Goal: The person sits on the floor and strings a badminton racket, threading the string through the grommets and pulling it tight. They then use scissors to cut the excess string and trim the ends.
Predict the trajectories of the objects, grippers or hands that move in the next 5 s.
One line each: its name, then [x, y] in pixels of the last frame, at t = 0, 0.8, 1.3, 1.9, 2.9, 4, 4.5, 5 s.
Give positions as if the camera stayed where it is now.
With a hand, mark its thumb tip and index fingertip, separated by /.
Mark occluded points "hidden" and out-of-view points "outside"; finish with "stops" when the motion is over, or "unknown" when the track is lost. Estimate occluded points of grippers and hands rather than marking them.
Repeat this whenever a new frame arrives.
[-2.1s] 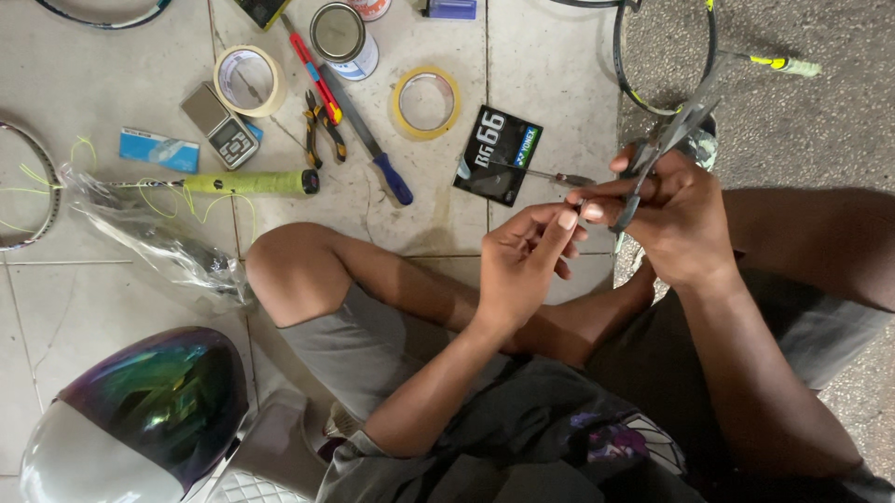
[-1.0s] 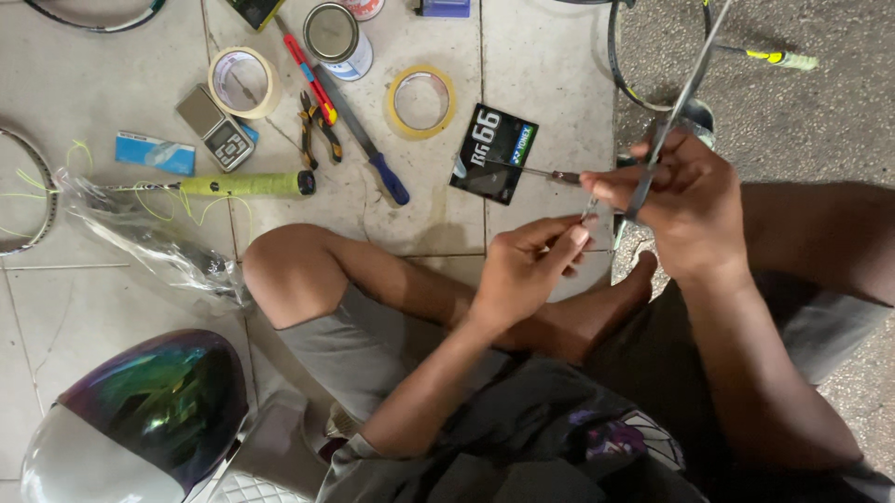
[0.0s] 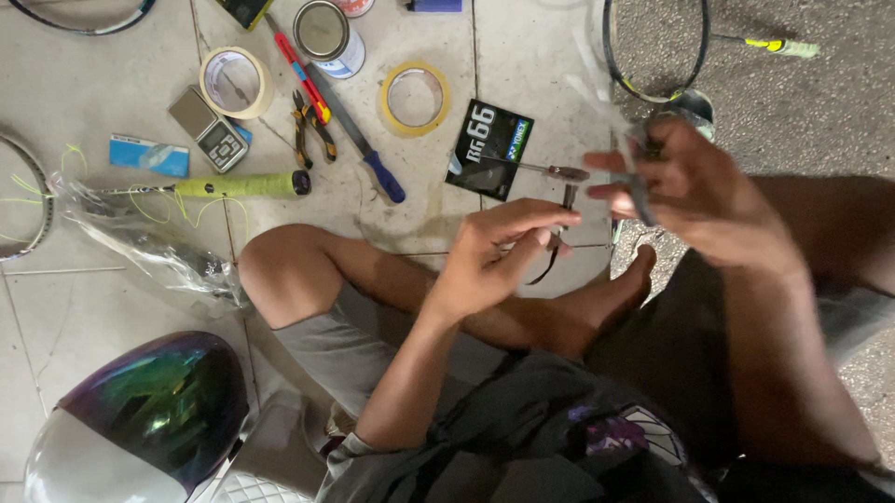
scissors with dark gray handles: [615, 123] [623, 249] [621, 247] [625, 248] [666, 143] [685, 127] [598, 164] [633, 135]
thin bundle of black strands: [558, 233] [552, 238] [558, 240] [553, 243] [555, 215] [580, 215] [562, 230] [574, 221]
left hand: [550, 231]/[578, 223] [554, 257]/[567, 222] [564, 261]/[576, 226] [559, 263]/[571, 228] [553, 247]/[565, 217] [566, 244]/[591, 217] [548, 216]/[538, 154] [556, 229]/[558, 160]
right hand: [649, 134]/[597, 171] [652, 286]/[651, 275] [636, 272]/[665, 270] [642, 276]/[661, 281] [671, 147]/[652, 152] [613, 179]/[659, 143] [569, 229]/[603, 179] [580, 201]/[628, 164]

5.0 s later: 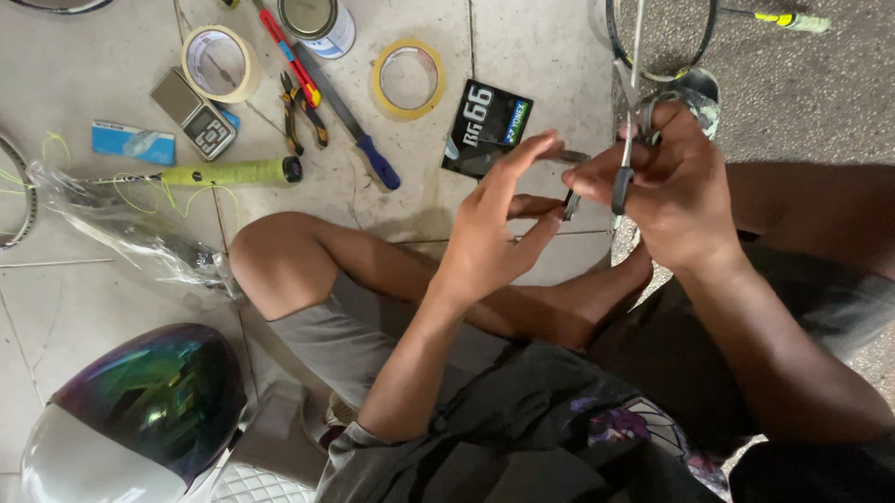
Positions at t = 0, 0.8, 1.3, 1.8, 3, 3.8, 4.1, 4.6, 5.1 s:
scissors with dark gray handles: [633, 112] [627, 106] [622, 112] [627, 97] [608, 117] [610, 114] [611, 112] [621, 105] [606, 118]
thin bundle of black strands: [571, 204] [577, 199] [579, 203] [585, 200] [568, 233] [569, 241] stops
left hand: [552, 213]/[553, 140] [567, 215]/[552, 160] [573, 221]/[556, 164] [570, 218]/[583, 198] [570, 219]/[592, 208] [569, 223]/[590, 223] [570, 224]/[590, 224] [570, 223]/[599, 210] [569, 224]/[593, 212]
right hand: [576, 183]/[627, 143] [595, 179]/[649, 128] [587, 182]/[638, 135] [595, 174]/[652, 127] [592, 190]/[626, 141] [589, 188]/[634, 140] [590, 187]/[639, 135] [597, 179]/[636, 138] [591, 196]/[633, 138]

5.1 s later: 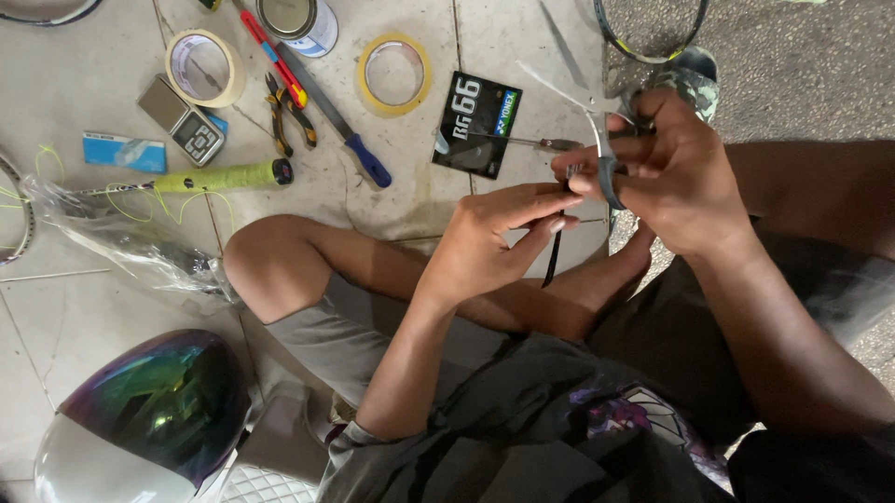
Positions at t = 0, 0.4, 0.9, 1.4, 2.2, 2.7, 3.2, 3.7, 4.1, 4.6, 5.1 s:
scissors with dark gray handles: [592, 106] [586, 113] [586, 107] [617, 161] [611, 216] [606, 214] [609, 215] stops
thin bundle of black strands: [558, 233] [557, 236] [556, 221] [521, 201] [534, 235] stops
left hand: [557, 217]/[580, 204] [556, 220]/[582, 210] [531, 222]/[583, 206] [514, 209]/[535, 179] [542, 229]/[553, 193] [540, 230]/[552, 193] stops
right hand: [580, 187]/[621, 126] [573, 184]/[610, 140] [574, 184]/[613, 135] [660, 236]/[629, 166] [641, 242]/[659, 245] [635, 240]/[665, 244] [636, 242]/[674, 248] [651, 246]/[665, 242] [656, 255]/[693, 238] [656, 252]/[659, 246] [646, 246]/[675, 242]

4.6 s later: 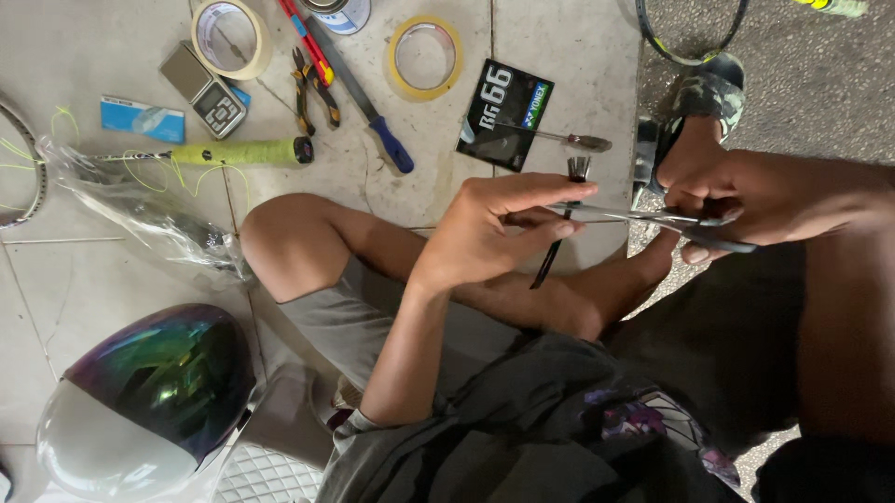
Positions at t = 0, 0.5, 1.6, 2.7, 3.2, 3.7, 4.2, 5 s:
scissors with dark gray handles: [643, 217] [641, 219] [622, 96] [605, 112] [640, 93] [647, 82] stops
thin bundle of black strands: [562, 228] [563, 227] [598, 182] [584, 202] [576, 215] [591, 187] [599, 185] [590, 200]
left hand: [568, 224]/[590, 189] [571, 226]/[591, 189] [587, 207]/[612, 195] [572, 186]/[542, 86] [579, 191]/[561, 97] [587, 192]/[562, 100] [591, 197]/[574, 105] [580, 188]/[618, 177]
right hand: [684, 255]/[686, 249] [673, 248]/[703, 246] [605, 170]/[647, 119] [586, 188]/[626, 135] [605, 162]/[651, 119] [613, 160]/[655, 116] [609, 160]/[650, 117] [610, 149]/[652, 110]

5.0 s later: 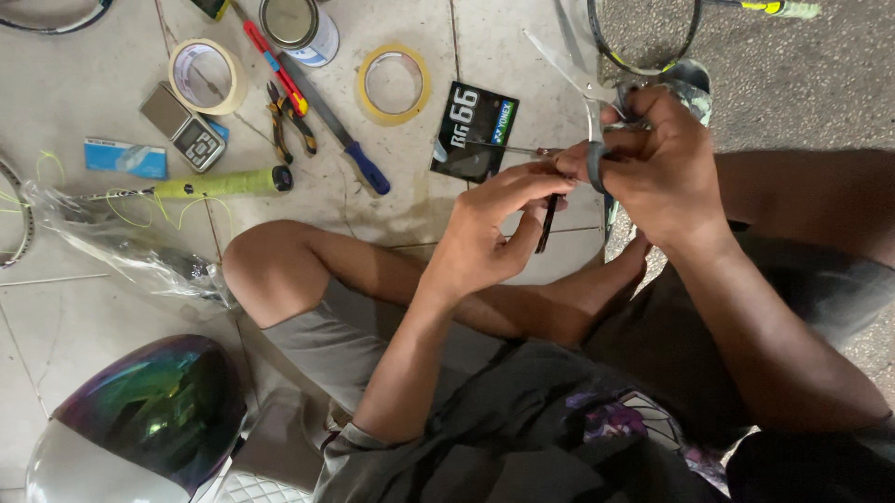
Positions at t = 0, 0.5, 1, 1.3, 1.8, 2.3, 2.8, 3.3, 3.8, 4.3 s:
scissors with dark gray handles: [590, 94] [574, 99] [654, 164] [620, 210] [607, 215] [608, 214] [617, 214] [623, 215] [606, 122] [582, 120]
thin bundle of black strands: [551, 211] [548, 215] [516, 206] [519, 218] [545, 232] [542, 233] [539, 234] [531, 226] [533, 209] [546, 205]
left hand: [537, 201]/[570, 189] [530, 206]/[572, 194] [516, 205]/[525, 171] [528, 220]/[532, 179] [556, 234]/[567, 196] [552, 234]/[564, 195] [549, 234]/[562, 198] [537, 228]/[547, 191] [541, 215]/[553, 187] [545, 214]/[564, 190]
right hand: [567, 161]/[603, 123] [561, 171]/[593, 128] [682, 221]/[649, 186] [660, 247]/[654, 221] [632, 258]/[655, 237] [630, 243]/[662, 240] [640, 241]/[675, 239] [659, 247]/[695, 230] [613, 167]/[636, 103] [556, 173]/[591, 136]

